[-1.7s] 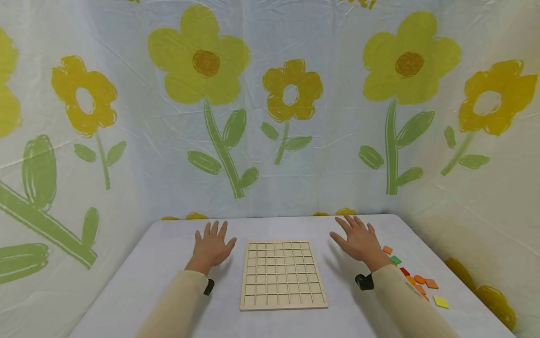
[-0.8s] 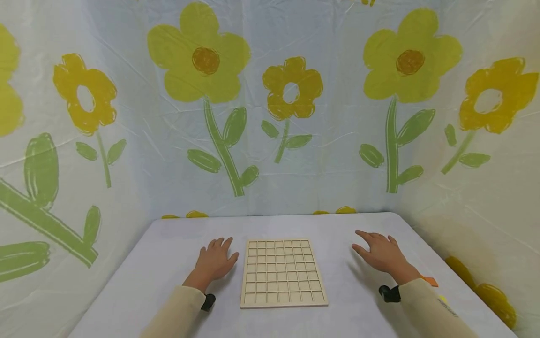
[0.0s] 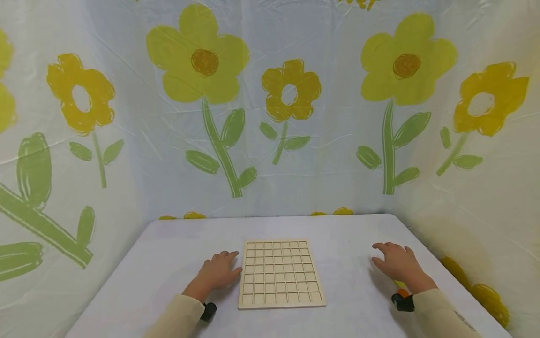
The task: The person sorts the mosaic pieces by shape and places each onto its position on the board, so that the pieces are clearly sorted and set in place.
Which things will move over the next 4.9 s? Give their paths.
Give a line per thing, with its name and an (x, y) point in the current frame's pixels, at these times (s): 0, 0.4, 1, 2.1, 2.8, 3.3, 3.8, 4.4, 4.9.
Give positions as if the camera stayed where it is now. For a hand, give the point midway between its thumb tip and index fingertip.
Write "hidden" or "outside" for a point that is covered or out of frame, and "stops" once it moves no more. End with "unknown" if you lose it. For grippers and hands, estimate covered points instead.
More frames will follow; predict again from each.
orange round mosaic piece: hidden (388, 265) (391, 266) (386, 259) (358, 254) (339, 255) (327, 253) (316, 253) (307, 253)
left hand: (239, 262) (242, 266) (242, 269) (245, 271) stops
right hand: (376, 256) (385, 262) (390, 269) (387, 267) (358, 259) (337, 259) (325, 257) (314, 257) (306, 257)

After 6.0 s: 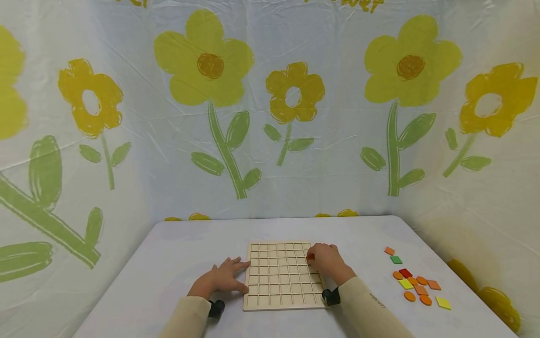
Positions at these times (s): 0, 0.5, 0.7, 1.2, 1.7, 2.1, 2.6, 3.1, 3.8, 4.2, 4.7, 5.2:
orange round mosaic piece: (398, 275) (398, 275) (398, 275) (398, 275) (398, 275) (398, 275) (398, 275) (398, 275) (398, 273) (390, 269) (372, 264) (357, 259)
right hand: (309, 261) (311, 259) (318, 260) (337, 261) (351, 263) (369, 266) (387, 268) (395, 276) (398, 281) (390, 275) (374, 267) (357, 264)

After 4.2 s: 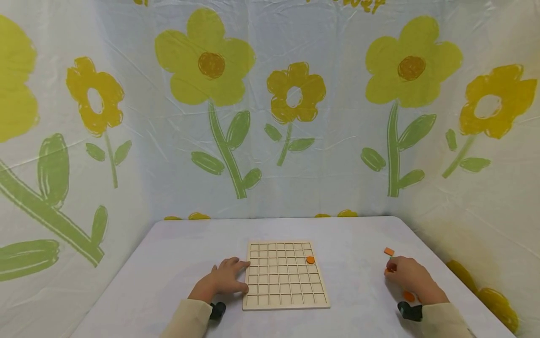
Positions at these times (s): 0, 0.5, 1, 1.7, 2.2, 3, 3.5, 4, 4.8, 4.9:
orange round mosaic piece: (390, 269) (372, 264) (357, 259) (335, 255) (325, 256) (309, 255) (302, 258) stops
right hand: (389, 276) (374, 268) (356, 264) (334, 261) (324, 260) (308, 261) (301, 262) (300, 263) (305, 263) (307, 264)

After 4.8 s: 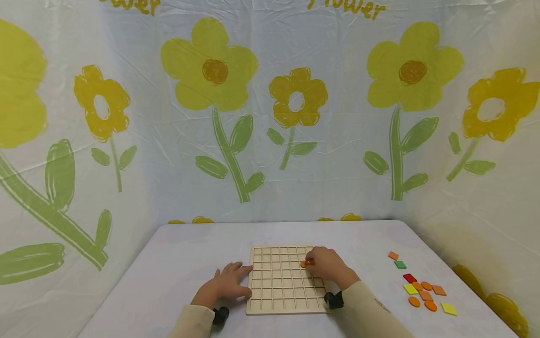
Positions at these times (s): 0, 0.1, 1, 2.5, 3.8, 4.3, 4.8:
right hand: (308, 267) (310, 268) (337, 268) (398, 272) (427, 292) unknown

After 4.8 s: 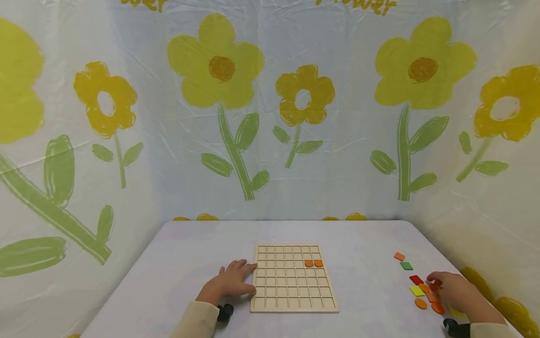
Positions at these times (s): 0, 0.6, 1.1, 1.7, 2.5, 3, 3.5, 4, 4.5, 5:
orange round mosaic piece: (434, 285) (421, 276) (399, 268) (375, 265) (344, 258) (331, 258) (316, 259) (307, 260) (301, 262) (299, 263)
right hand: (434, 294) (419, 285) (400, 273) (375, 270) (344, 264) (330, 264) (314, 263) (305, 266) (300, 267) (299, 267)

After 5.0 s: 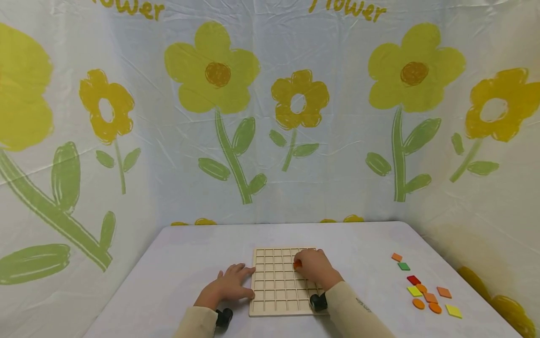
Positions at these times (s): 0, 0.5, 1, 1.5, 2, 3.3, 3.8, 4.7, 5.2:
right hand: (297, 268) (297, 268) (301, 269) (315, 270) (335, 271) (383, 278) (397, 282) (419, 293) (423, 295)

